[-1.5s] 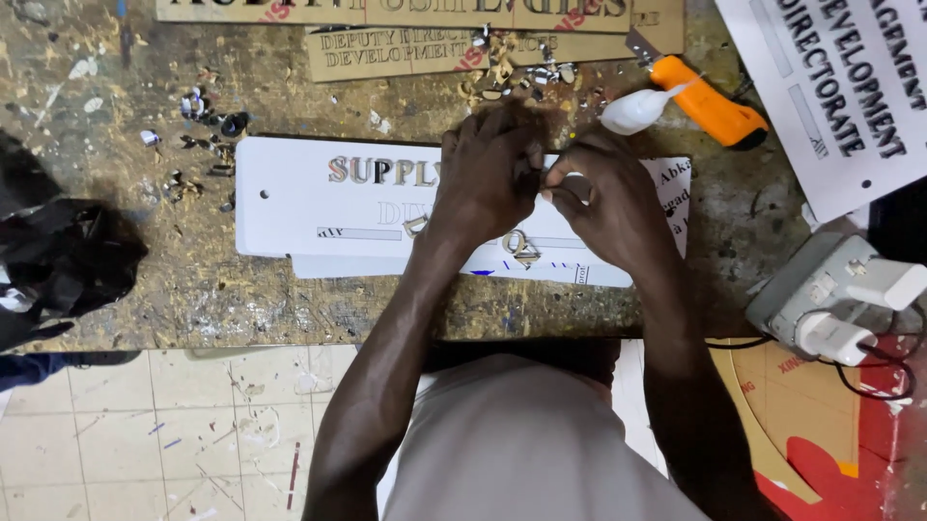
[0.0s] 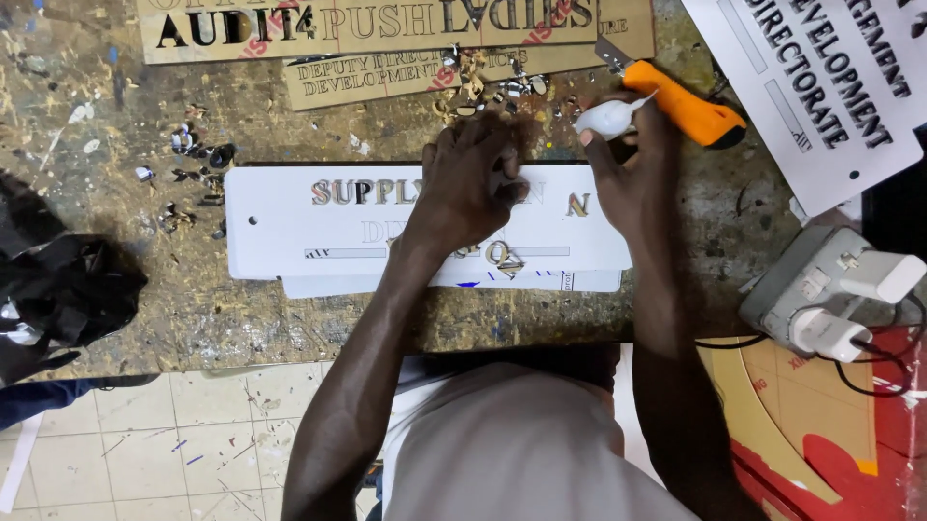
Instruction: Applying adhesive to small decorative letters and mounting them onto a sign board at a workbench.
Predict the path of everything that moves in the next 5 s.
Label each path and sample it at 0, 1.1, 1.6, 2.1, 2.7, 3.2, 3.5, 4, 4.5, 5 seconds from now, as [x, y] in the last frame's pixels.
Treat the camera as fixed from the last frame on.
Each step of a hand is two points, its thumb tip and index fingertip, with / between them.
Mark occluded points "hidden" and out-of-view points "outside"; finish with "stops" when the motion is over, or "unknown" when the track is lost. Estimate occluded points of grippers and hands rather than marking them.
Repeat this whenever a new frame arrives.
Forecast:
small white glue bottle: [607, 119] [630, 160] [628, 155] [632, 165] [655, 159] [672, 162] [669, 182] [644, 188] [635, 188] [635, 188]
gold cut-out letter N: [578, 205] [578, 205] [578, 205] [578, 205] [580, 206] [521, 196] [500, 183] stops
left hand: [516, 193]/[505, 181] [496, 216]/[518, 206] [494, 218]/[516, 205] [508, 225]/[515, 216] [569, 227]/[570, 197] [534, 199]/[538, 167] [495, 197]/[491, 169] [506, 199]/[499, 173] stops
right hand: [588, 136]/[602, 104] [608, 164]/[627, 143] [608, 164]/[628, 147] [613, 166]/[638, 138] [634, 171]/[676, 128] [655, 171]/[684, 129] [668, 179]/[680, 156] [652, 192]/[652, 180] [635, 194]/[638, 186] [634, 193]/[637, 187]

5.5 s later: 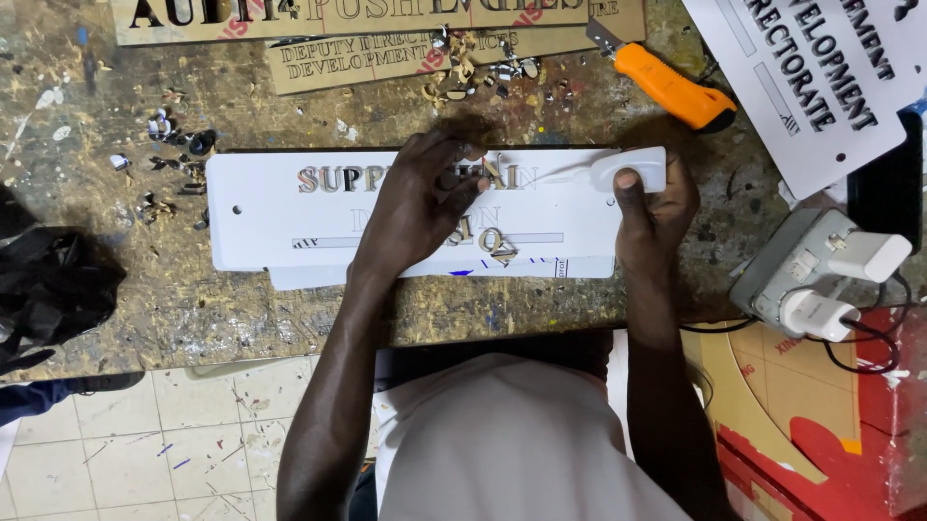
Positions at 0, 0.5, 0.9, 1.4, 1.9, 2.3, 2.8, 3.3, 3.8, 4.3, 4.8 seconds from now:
right hand: [626, 176]/[629, 170] [628, 174]/[629, 170] [627, 174]/[628, 168] [625, 170]/[629, 164] [627, 171]/[632, 161] [628, 171]/[633, 160] [630, 171]/[632, 163] [638, 173]/[641, 164] [644, 172]/[648, 167] stops

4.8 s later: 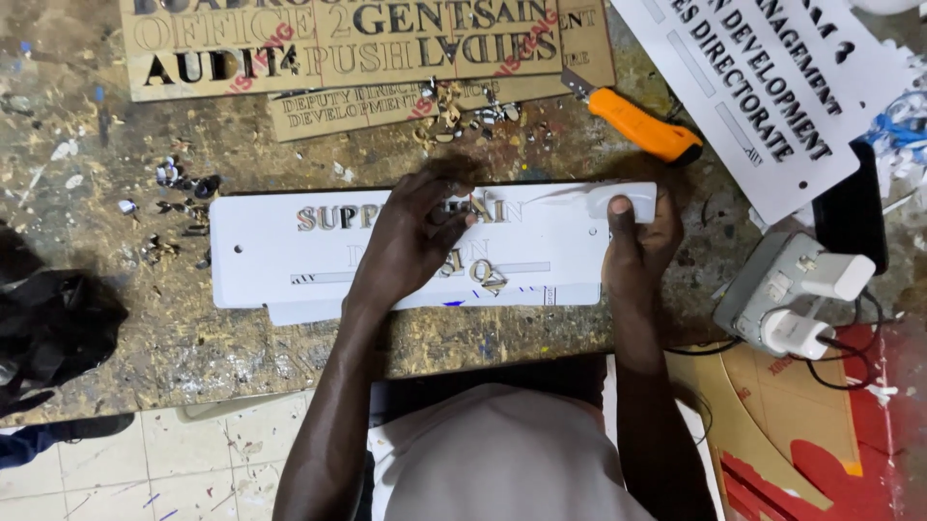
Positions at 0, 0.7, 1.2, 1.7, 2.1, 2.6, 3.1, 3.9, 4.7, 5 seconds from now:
small white glue bottle: [620, 201] [618, 203] [629, 202] [615, 160] [587, 140] stops
gold cut-out letter N: [477, 203] [476, 203] [479, 204] [486, 203] [344, 193] [255, 169] [245, 160] [262, 193] [528, 207] [521, 207]
left hand: [485, 215]/[475, 194] [486, 216]/[481, 190] [487, 216]/[480, 192] [494, 216]/[494, 182] [379, 205]/[333, 183] [262, 187]/[230, 172] [252, 177]/[224, 170] [270, 205]/[238, 187] [504, 232]/[500, 202] [497, 207]/[501, 194]
right hand: [623, 201]/[626, 198] [622, 201]/[623, 203] [626, 202]/[628, 200] [607, 171]/[631, 134] [652, 165]/[742, 133] [750, 177]/[802, 101] [755, 180]/[860, 94] [749, 199]/[711, 168] [541, 221]/[537, 193] [533, 218]/[524, 193]

